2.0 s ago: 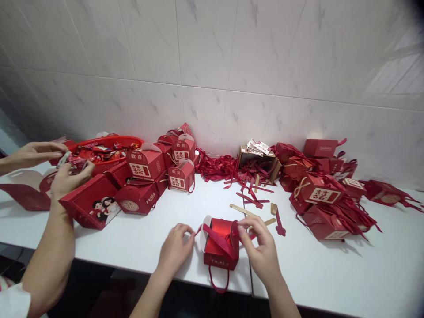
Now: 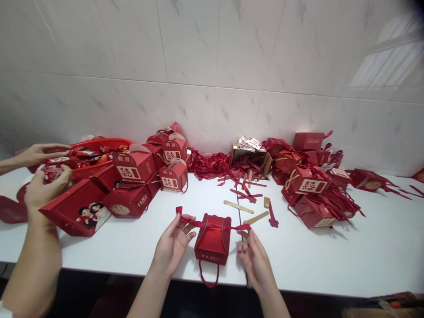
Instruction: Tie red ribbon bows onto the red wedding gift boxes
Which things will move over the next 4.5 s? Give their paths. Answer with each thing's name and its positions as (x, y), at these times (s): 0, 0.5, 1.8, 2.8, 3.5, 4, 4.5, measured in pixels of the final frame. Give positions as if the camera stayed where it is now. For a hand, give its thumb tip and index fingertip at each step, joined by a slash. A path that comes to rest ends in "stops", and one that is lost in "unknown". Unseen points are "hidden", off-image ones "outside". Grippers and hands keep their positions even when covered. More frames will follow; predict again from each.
red gift box with cord handle: (213, 239) (213, 239) (211, 250) stops
red satin ribbon: (213, 226) (221, 225) (225, 221) (223, 222) (225, 199) (216, 209) (215, 202)
left hand: (184, 215)/(187, 216) (164, 206)/(164, 210) (205, 202)/(203, 205) (202, 182)/(200, 179) (224, 206)/(213, 177) (213, 201)/(214, 188) (210, 196)/(216, 192)
right hand: (251, 230)/(243, 227) (275, 219)/(276, 218) (269, 168)/(265, 168) (258, 184)/(260, 180) (226, 207)/(220, 198) (230, 212)/(214, 214) (232, 210)/(219, 204)

